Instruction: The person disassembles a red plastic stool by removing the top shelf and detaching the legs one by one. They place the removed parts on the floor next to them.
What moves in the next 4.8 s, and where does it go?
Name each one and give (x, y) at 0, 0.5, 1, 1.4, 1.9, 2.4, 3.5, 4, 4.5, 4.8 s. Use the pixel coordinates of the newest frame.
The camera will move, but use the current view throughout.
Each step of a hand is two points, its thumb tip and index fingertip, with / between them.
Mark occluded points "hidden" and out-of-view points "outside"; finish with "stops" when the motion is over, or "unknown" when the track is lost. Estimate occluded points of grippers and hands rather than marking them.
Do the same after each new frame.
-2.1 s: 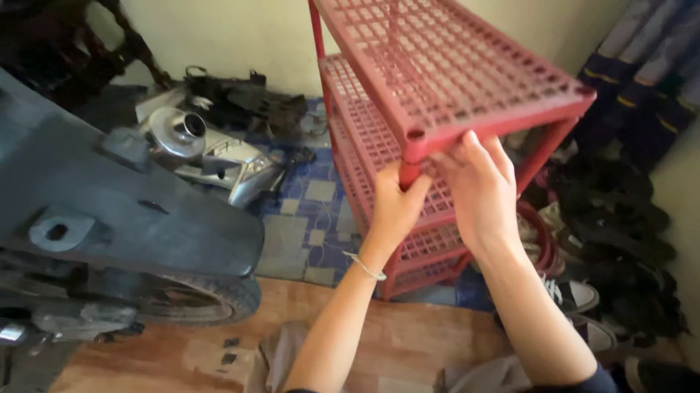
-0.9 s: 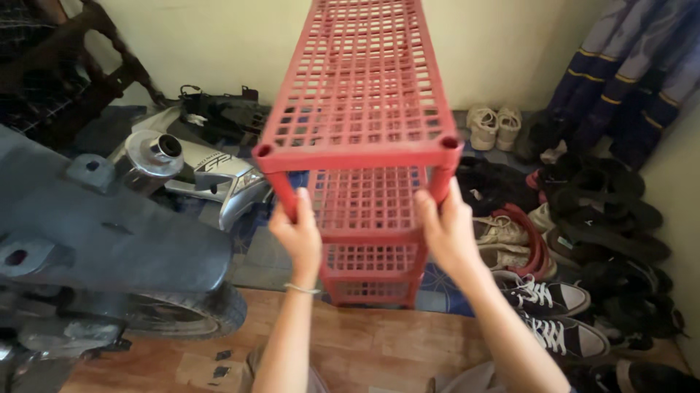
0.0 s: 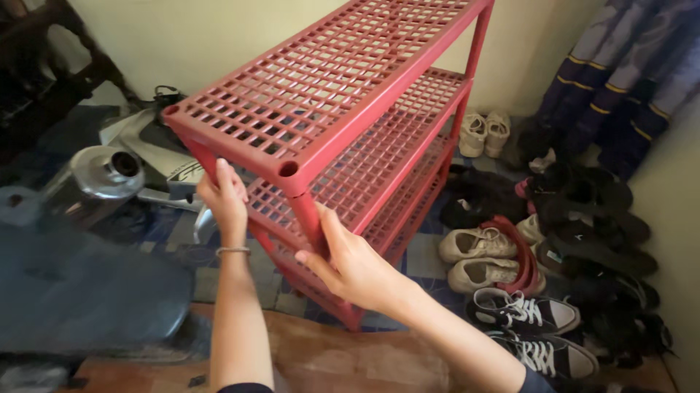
red plastic tiered rack: (366, 202) (369, 195) (361, 182) (347, 176) (344, 191) (304, 214) (301, 207) (346, 244) (316, 255) (368, 294)
red plastic lattice shelf: (339, 66) (336, 76) (345, 64) (336, 56) (332, 51) (286, 74) (293, 72) (331, 71) (342, 83) (342, 78)
red plastic tube leg: hidden hidden hidden hidden hidden (458, 132) (458, 117) (431, 204) (427, 220) (425, 227)
red plastic tube leg: (478, 44) (474, 40) (483, 54) (497, 75) (519, 126) (420, 222) (389, 209) (260, 219) (252, 245) (252, 245)
left hand: (219, 163)/(230, 179) (313, 261)/(270, 231) (300, 249)/(273, 234) (238, 218)/(211, 198) (209, 185)/(163, 179) (296, 209)/(250, 200) (416, 206)/(408, 230) (296, 215)/(288, 231) (403, 251)/(406, 231) (410, 216)/(426, 179)
right hand: (302, 255)/(308, 202) (464, 91)/(492, 74) (454, 94)/(473, 75) (467, 107)/(481, 102) (474, 155)/(491, 141) (390, 244)/(435, 212) (444, 135)/(453, 136) (405, 214)/(414, 215) (430, 213)/(427, 188) (440, 198)/(422, 195)

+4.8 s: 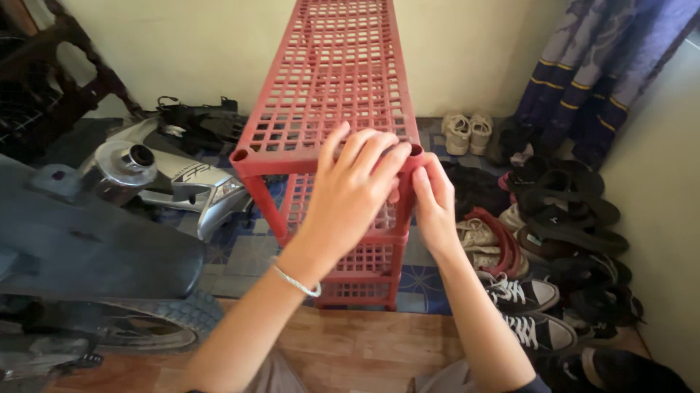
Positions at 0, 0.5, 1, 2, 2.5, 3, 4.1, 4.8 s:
red plastic tiered rack: (361, 246) (360, 243) (331, 237) (364, 211) (353, 211) stops
red plastic lattice shelf: (337, 71) (339, 73) (327, 80) (328, 66) (338, 84) (341, 64) (331, 26) (451, 177)
left hand: (393, 177)/(403, 145) (391, 166)/(408, 139) (264, 189)/(229, 159) (255, 158)/(283, 173) (203, 130)/(241, 130) (264, 96)/(276, 92) (253, 82)/(267, 67) (341, 158)/(352, 129)
right hand: (418, 170)/(404, 170) (421, 166)/(399, 175) (378, 211)/(386, 208) (262, 152)/(266, 136) (481, 111)/(475, 124) (411, 73)/(399, 79) (420, 45)/(404, 55) (558, 193)/(529, 155)

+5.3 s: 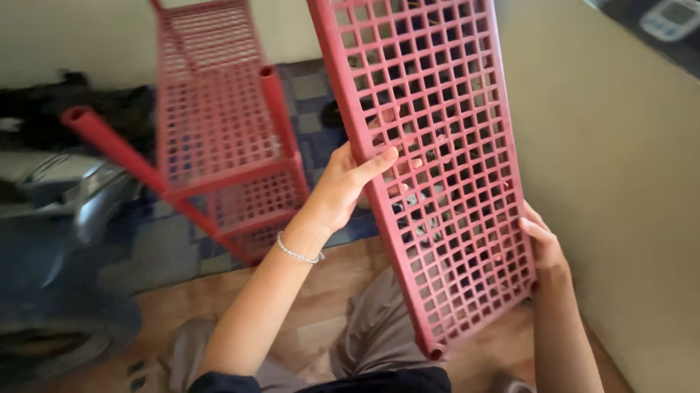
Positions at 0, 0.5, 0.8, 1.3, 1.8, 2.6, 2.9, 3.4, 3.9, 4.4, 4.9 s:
red plastic tiered rack: (227, 147) (227, 147) (227, 147) (227, 147) (227, 147) (227, 147) (227, 147) (227, 147) (227, 147) (227, 147) (229, 133)
red plastic lattice shelf: (432, 164) (481, 185) (483, 190) (502, 211) (503, 204) (492, 209) stops
red plastic tube leg: (278, 111) (278, 111) (278, 111) (278, 111) (278, 111) (278, 111) (278, 111) (278, 111) (278, 111) (278, 111) (290, 126)
left hand: (391, 154)/(395, 134) (435, 175)/(441, 167) (453, 182)/(457, 172) (472, 192)/(475, 190) (467, 184)/(461, 184) (364, 274)/(362, 237) (301, 259)/(314, 246) (308, 286)/(305, 253) (271, 265)/(293, 245) (278, 205)/(249, 172) (304, 160)/(288, 144)
right hand: (520, 220)/(505, 189) (618, 269)/(571, 252) (620, 285)/(584, 272) (609, 292)/(606, 288) (621, 279)/(640, 278) (372, 214)/(344, 205) (314, 286)/(302, 244) (320, 240)/(289, 244) (281, 283)/(275, 254) (310, 142)/(327, 108) (265, 97)/(280, 126)

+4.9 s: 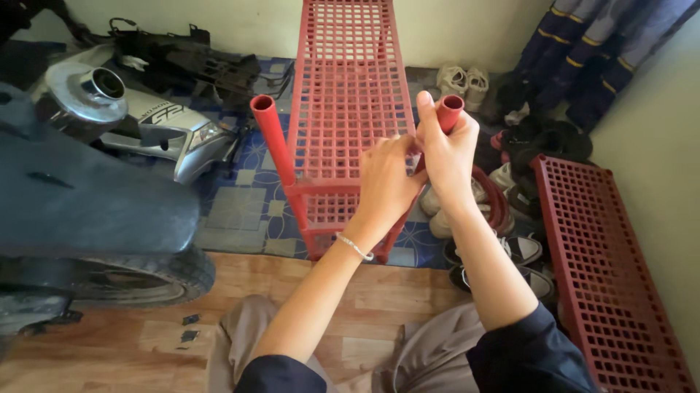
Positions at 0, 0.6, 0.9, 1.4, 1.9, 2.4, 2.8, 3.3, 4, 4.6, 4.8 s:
red plastic tiered rack: (350, 126) (351, 134) (351, 134) (352, 120) (350, 126) (349, 131) (347, 125) (348, 129) (342, 161) stops
red plastic tube leg: (437, 131) (438, 133) (436, 130) (436, 137) (441, 135) (438, 140) (437, 135) (498, 84) (515, 175) (633, 297) (652, 316)
left hand: (432, 168)/(420, 148) (459, 121)/(449, 88) (446, 121)/(440, 93) (371, 157)/(368, 134) (372, 158)/(369, 135) (371, 158)/(367, 135) (370, 158)/(366, 135) (370, 159)/(366, 137) (485, 217)/(475, 182) (590, 299)/(578, 293) (611, 317)/(597, 309)
right hand: (425, 97)/(428, 129) (422, 107)/(421, 118) (408, 114)/(414, 118) (407, 124)/(421, 147) (419, 124)/(431, 144) (416, 136)/(429, 140) (413, 138)/(424, 130) (478, 66)/(488, 88) (516, 151)/(514, 171) (635, 289)/(632, 285) (652, 307)/(661, 307)

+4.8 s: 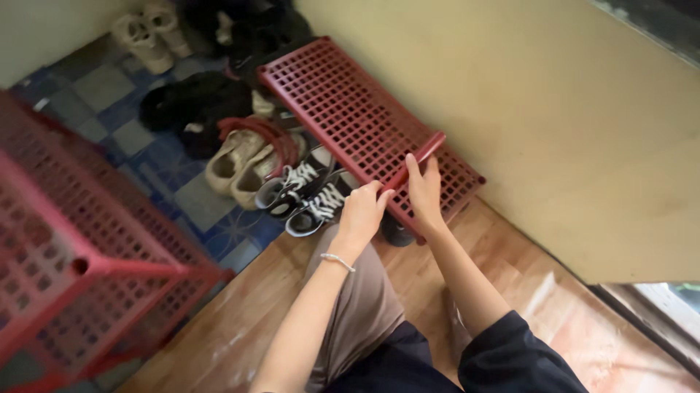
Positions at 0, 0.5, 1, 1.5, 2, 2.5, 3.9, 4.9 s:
red plastic tiered rack: (71, 240) (71, 240) (71, 240) (71, 240) (71, 240) (71, 240) (32, 217) outside
red plastic tube leg: (413, 164) (442, 175) (439, 175) (437, 181) (435, 186) (433, 191) stops
left hand: (392, 189)/(382, 188) (431, 198)/(421, 187) (429, 201)/(417, 187) (395, 198)/(369, 157) (168, 340)/(87, 355) outside outside outside
right hand: (410, 155)/(418, 146) (437, 168)/(459, 155) (439, 164)/(463, 155) (397, 151)/(430, 112) (117, 308)/(83, 254) outside outside outside

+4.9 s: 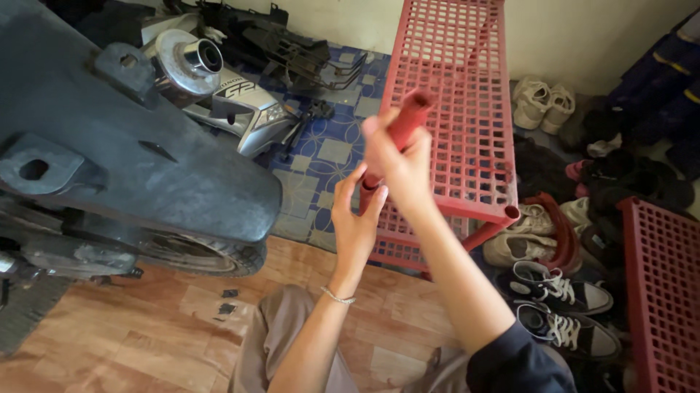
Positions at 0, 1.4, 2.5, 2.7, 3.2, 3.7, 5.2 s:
red plastic tiered rack: (454, 142) (506, 194) (506, 194) (506, 194) (506, 194) (506, 194) (445, 137)
red plastic tube leg: (396, 136) (692, 297) outside outside outside outside hidden
left hand: (384, 192)/(365, 168) (608, 299)/(615, 297) outside outside outside (680, 374)/(682, 342) (414, 185)/(369, 173)
right hand: (372, 125)/(381, 142) outside outside outside outside outside (515, 117)/(495, 116)

